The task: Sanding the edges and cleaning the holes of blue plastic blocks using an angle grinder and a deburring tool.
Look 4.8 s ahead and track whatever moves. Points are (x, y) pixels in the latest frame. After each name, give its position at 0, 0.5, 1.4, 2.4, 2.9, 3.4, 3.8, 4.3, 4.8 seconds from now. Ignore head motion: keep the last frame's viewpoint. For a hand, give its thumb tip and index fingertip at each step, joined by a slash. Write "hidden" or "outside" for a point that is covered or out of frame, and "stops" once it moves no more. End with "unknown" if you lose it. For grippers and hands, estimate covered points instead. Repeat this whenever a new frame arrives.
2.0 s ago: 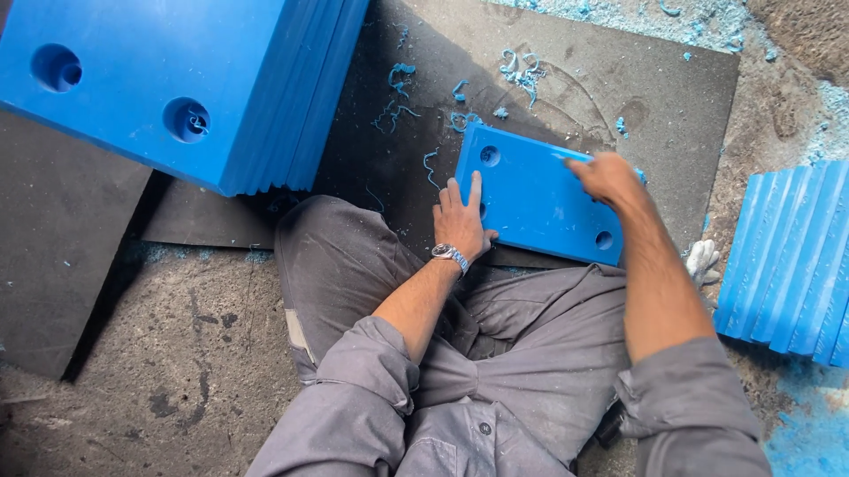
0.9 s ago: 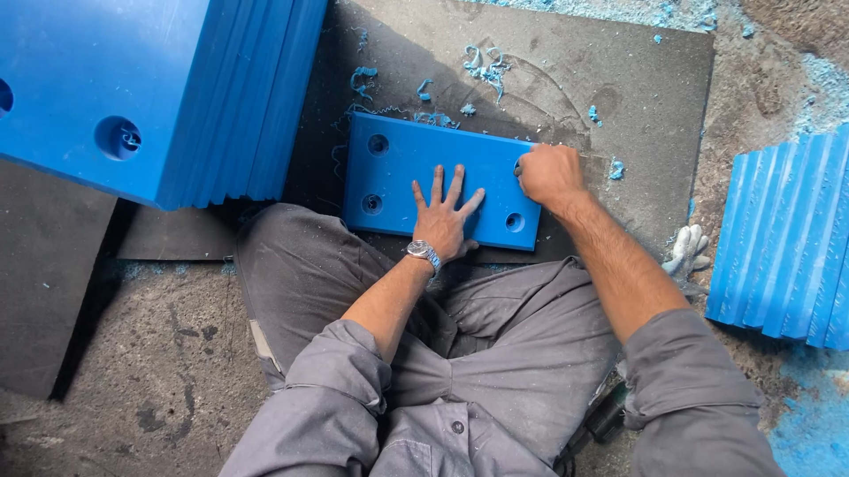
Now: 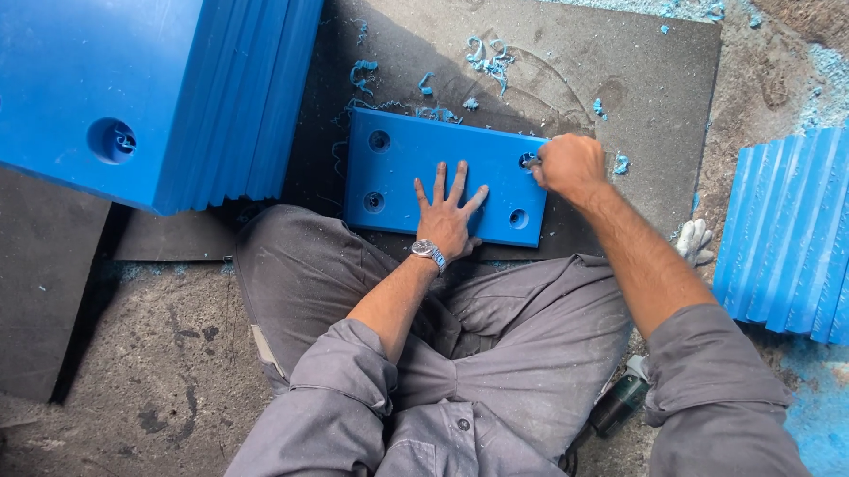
blue plastic block with four holes: (447, 179) (449, 180) (448, 181) (451, 174) (453, 176) (452, 183) (526, 201) (544, 204) (212, 277)
deburring tool: (533, 162) (545, 162) (545, 198) (520, 221) (538, 214) (537, 212) (647, 221) (685, 260) (369, 146)
left hand: (477, 250)/(488, 191) (472, 250)/(487, 190) (476, 250)/(487, 192) (478, 246)/(491, 187) (482, 240)/(489, 186) (394, 179)/(343, 168) (414, 174)/(393, 185) (417, 225)/(406, 209) (72, 437)/(79, 376)
right hand: (530, 173)/(547, 168) (548, 164)/(575, 162) (553, 202)/(553, 205) (520, 231)/(534, 235) (542, 216)/(569, 219) (525, 218)/(547, 221) (616, 241)/(661, 242) (646, 256)/(665, 263) (350, 178)/(386, 161)

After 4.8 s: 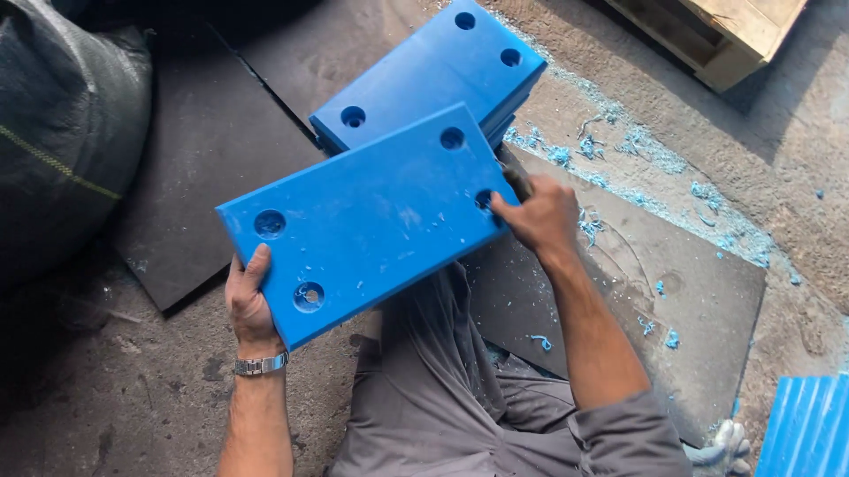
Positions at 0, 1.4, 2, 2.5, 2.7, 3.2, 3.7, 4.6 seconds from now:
blue plastic block with four holes: (369, 223) (455, 70) (469, 92) (570, 146) stops
deburring tool: (515, 182) (506, 307) (542, 352) outside outside outside outside (649, 360)
blue plastic block with four holes: outside outside outside outside outside outside (808, 442) (578, 304)
left hand: (263, 252)/(268, 233) (393, 120)/(378, 105) (423, 173)/(394, 159) (364, 157)/(344, 149) (527, 274)/(520, 265) outside/(640, 462) (655, 423)/(644, 419) (578, 327)/(595, 298)
right hand: (495, 195)/(517, 198) (490, 305)/(488, 307) (524, 345)/(521, 345) (702, 464)/(712, 476) outside outside outside (641, 368)/(656, 345)

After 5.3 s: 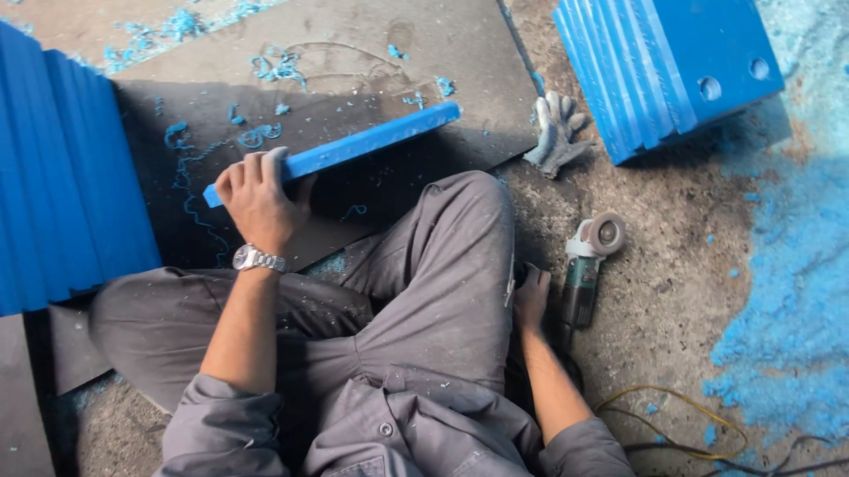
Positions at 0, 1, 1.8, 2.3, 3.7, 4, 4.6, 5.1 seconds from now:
angle grinder: (585, 269) (568, 232) (507, 174) (474, 185) (515, 184) (505, 186) (485, 184) (444, 195)
left hand: (310, 179)/(284, 154) (292, 195)/(260, 176) (294, 196)/(259, 180) (289, 196)/(261, 180) stops
right hand: (515, 278)/(527, 267) (571, 247)/(558, 243) (496, 182)/(512, 162) (464, 198)/(481, 175) (502, 189)/(517, 173) (496, 196)/(509, 176) (481, 195)/(495, 174) (444, 211)/(459, 182)

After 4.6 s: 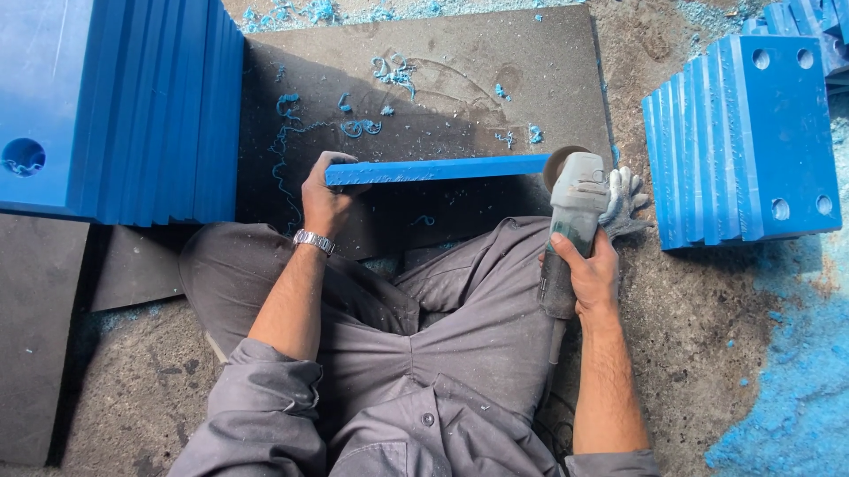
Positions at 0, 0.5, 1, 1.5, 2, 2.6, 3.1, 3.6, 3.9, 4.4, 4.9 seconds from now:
blue plastic block with four holes: (444, 170) (444, 171) (443, 168) (444, 167) (446, 169) (449, 168) (449, 171) (460, 154) (431, 148) (473, 164) (472, 175)
angle grinder: (572, 231) (536, 229) (488, 234) (398, 226) (388, 229) (373, 233) (499, 233) (655, 279) (623, 293) (606, 288) (594, 282)
left hand: (366, 184)/(350, 163) (366, 181)/(350, 162) (365, 181)/(348, 160) (355, 186)/(343, 160) (355, 186)/(343, 158) (359, 184)/(345, 163) (356, 188)/(351, 161) (383, 166)/(366, 142) (476, 150)/(481, 116) (460, 176)/(427, 124) (450, 199)/(421, 165)
right hand: (554, 238)/(567, 222) (518, 243)/(533, 220) (467, 248)/(482, 227) (381, 253)/(398, 208) (372, 258)/(390, 210) (358, 260)/(375, 217) (486, 239)/(493, 225) (658, 275)/(641, 257) (613, 303)/(608, 277) (583, 303)/(581, 280) (573, 289)/(577, 265)

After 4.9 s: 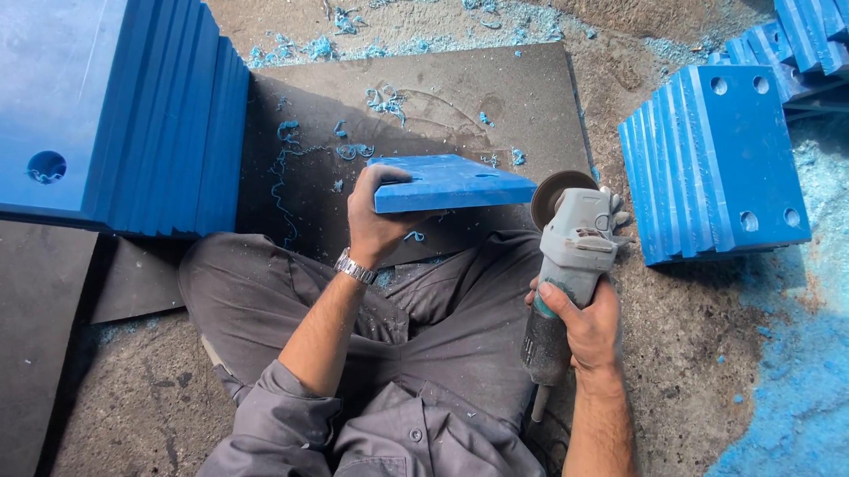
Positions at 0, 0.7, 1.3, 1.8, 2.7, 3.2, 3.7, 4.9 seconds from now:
blue plastic block with four holes: (451, 186) (456, 184) (457, 183) (454, 183) (458, 184) (459, 184) (419, 167) (440, 185)
angle grinder: (565, 281) (455, 270) (448, 276) (453, 286) (504, 303) (630, 310) (598, 301) (575, 223)
left hand: (431, 209)/(404, 177) (428, 204)/(407, 178) (430, 206)/(408, 181) (433, 208)/(410, 183) (428, 209)/(414, 188) (416, 193)/(410, 169) (465, 171)/(477, 141) (369, 199)/(360, 182)
right hand: (545, 287)/(550, 267) (430, 300)/(459, 253) (422, 305)/(453, 256) (426, 317)/(453, 267) (491, 314)/(490, 287) (634, 311)/(622, 291) (593, 310)/(588, 286) (556, 222)/(566, 214)

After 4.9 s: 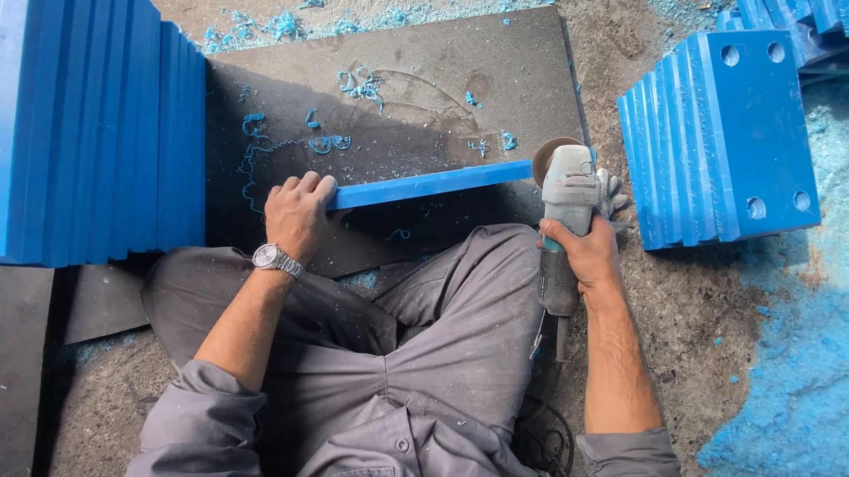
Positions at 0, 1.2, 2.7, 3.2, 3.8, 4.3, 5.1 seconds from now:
angle grinder: (565, 225) (530, 230) (390, 244) (413, 250) (372, 269) (595, 239) (561, 316)
left hand: (340, 206)/(329, 190) (328, 202)/(332, 188) (328, 208)/(318, 185) (331, 208)/(321, 186) (332, 212)/(325, 190) (340, 211)/(330, 189) (441, 180)/(453, 152)
right hand: (545, 225)/(556, 214) (504, 232)/(514, 221) (362, 254)/(388, 228) (383, 262)/(404, 237) (347, 270)/(361, 255) (594, 213)/(586, 213) (545, 319)/(540, 305)

